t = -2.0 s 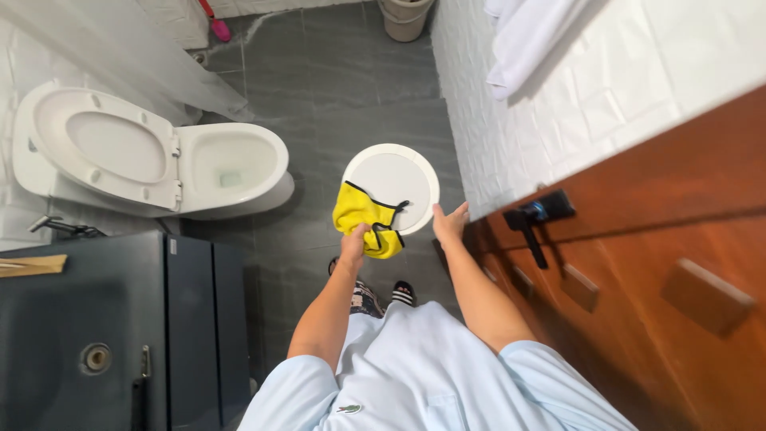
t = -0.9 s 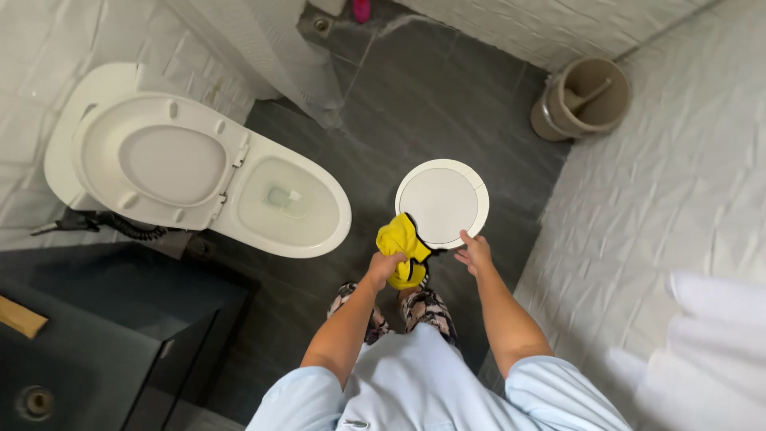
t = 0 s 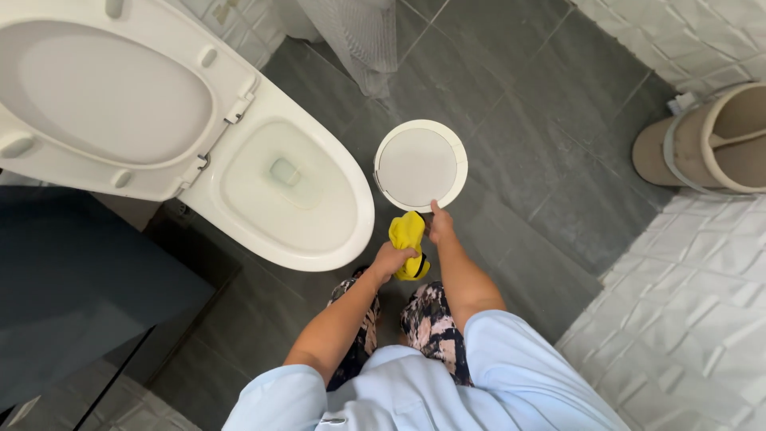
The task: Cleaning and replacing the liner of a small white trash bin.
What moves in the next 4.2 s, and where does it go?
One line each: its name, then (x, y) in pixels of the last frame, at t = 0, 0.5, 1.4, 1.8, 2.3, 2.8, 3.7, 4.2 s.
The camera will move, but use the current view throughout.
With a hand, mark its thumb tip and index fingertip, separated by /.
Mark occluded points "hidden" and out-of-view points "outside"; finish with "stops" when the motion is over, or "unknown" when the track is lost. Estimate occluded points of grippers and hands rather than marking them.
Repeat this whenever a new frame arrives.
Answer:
small white lidded trash bin: (420, 165) (402, 175) stops
yellow cloth with black trim: (408, 243) (394, 283) outside hidden hidden outside outside outside
left hand: (416, 256)/(415, 250) (402, 290)/(400, 271) outside unknown
right hand: (432, 202)/(433, 207) (412, 246)/(396, 248) outside unknown

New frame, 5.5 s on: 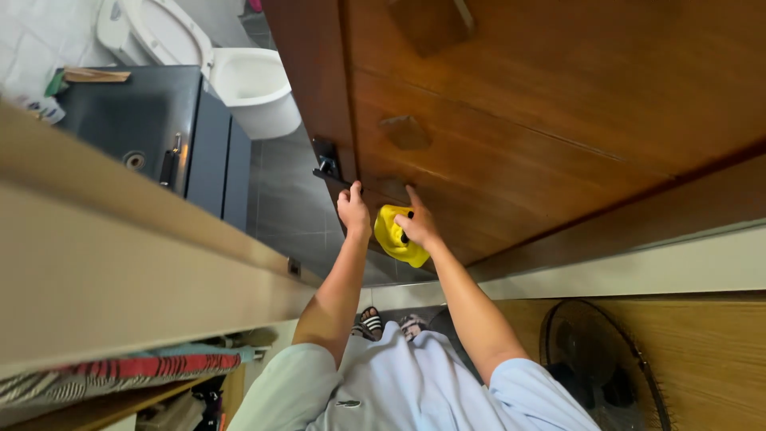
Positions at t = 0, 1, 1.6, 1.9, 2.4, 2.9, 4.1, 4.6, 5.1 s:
yellow cloth with black trim: (399, 235) (405, 340) outside outside outside outside outside outside outside
brown wooden door with diamond blocks: (503, 120) (471, 239) (471, 366) hidden hidden hidden hidden hidden hidden
left hand: (356, 182)/(359, 193) (355, 280)/(356, 282) outside outside outside outside outside outside outside
right hand: (397, 217)/(410, 184) (402, 321)/(412, 281) outside outside outside outside outside outside outside

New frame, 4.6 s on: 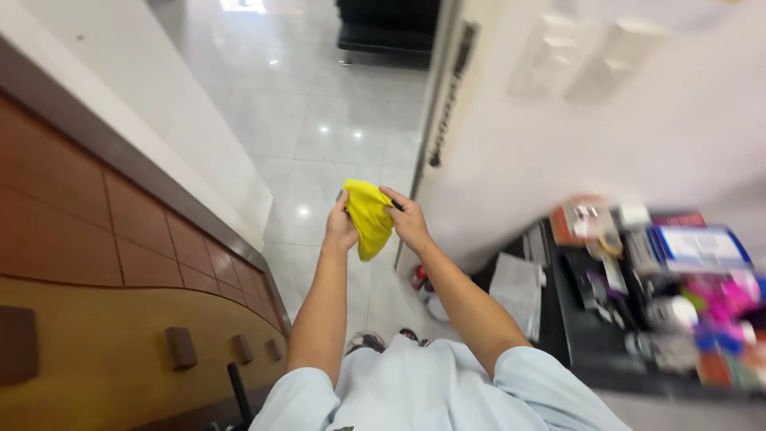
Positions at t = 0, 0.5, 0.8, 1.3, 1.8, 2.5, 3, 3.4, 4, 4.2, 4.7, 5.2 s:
yellow cloth with black trim: (370, 217) (298, 143) (268, 67) (290, 46) outside outside outside outside outside outside outside outside
left hand: (346, 191)/(364, 188) (259, 100)/(255, 94) (227, 55)/(252, 57) (260, 40)/(265, 49) (208, 1)/(204, 5) outside outside outside outside outside outside outside
right hand: (385, 204)/(380, 187) (328, 123)/(323, 127) (297, 52)/(289, 52) (312, 10)/(309, 15) outside outside outside outside outside outside outside outside

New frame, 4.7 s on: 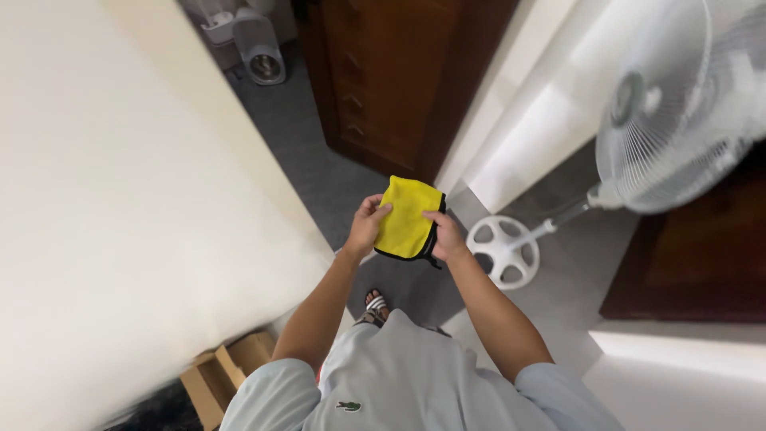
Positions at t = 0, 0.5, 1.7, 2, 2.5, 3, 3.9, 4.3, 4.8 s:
yellow cloth with black trim: (408, 219) (358, 118) (214, 81) (209, 57) (175, 2) (151, 3) (152, 17) outside outside
white round bin lid with hinged ring: hidden (166, 45) (166, 45) (166, 45) (166, 45) (151, 33) (98, 14) (130, 30) (140, 14)
left hand: (387, 204)/(387, 198) (343, 134)/(343, 136) (224, 158)/(222, 162) (202, 125)/(201, 129) (175, 81)/(176, 85) (171, 78)/(175, 86) (60, 22)/(72, 17) (99, 37)/(105, 38) (100, 16)/(110, 21)
right hand: (428, 209)/(413, 199) (368, 93)/(351, 100) (204, 57)/(197, 72) (197, 35)/(197, 46) (172, 8)/(186, 10) (154, 4)/(154, 0) (139, 4)/(141, 9) outside outside

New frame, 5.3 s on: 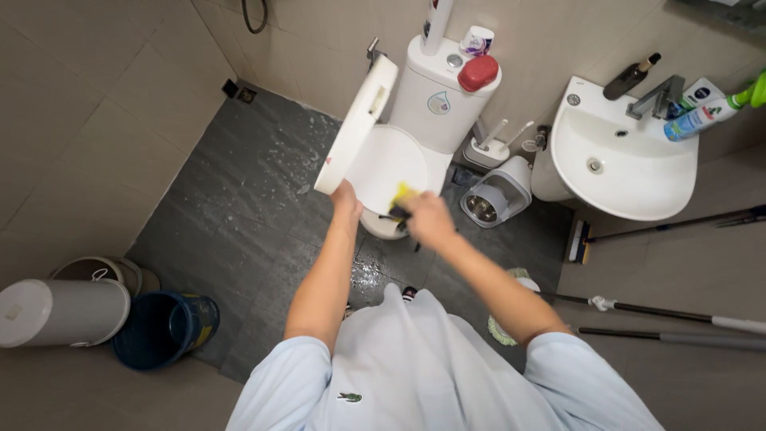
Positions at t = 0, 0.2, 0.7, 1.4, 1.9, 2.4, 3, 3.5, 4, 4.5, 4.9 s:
yellow cloth with black trim: (405, 204) (400, 207) (410, 172) (326, 238) (312, 371) outside outside outside outside outside outside
white round bin lid with hinged ring: (377, 162) (387, 165) (394, 174) (309, 213) (327, 390) outside outside outside outside outside outside
left hand: (334, 162)/(342, 154) (343, 169)/(347, 163) (345, 174)/(355, 165) (272, 244)/(276, 232) outside/(317, 430) outside outside outside outside outside outside
right hand: (412, 219)/(400, 197) (386, 224)/(371, 195) (395, 191)/(383, 163) (336, 271)/(305, 251) (342, 393)/(310, 410) outside outside outside outside outside outside

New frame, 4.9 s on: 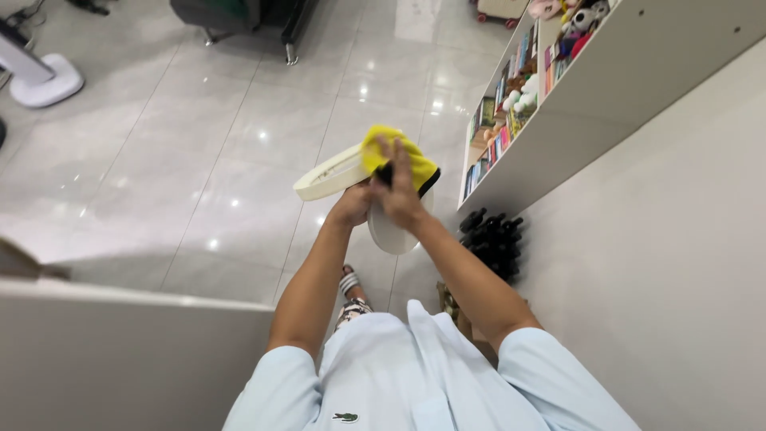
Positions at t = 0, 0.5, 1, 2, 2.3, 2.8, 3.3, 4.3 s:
yellow cloth with black trim: (400, 160) (421, 14) outside outside outside outside outside outside
white round bin lid with hinged ring: (371, 189) (377, 6) outside outside outside outside outside outside
left hand: (383, 188)/(387, 157) (397, 44)/(412, 5) outside outside outside outside outside outside
right hand: (374, 178)/(375, 144) (427, 5)/outside outside outside outside outside outside outside

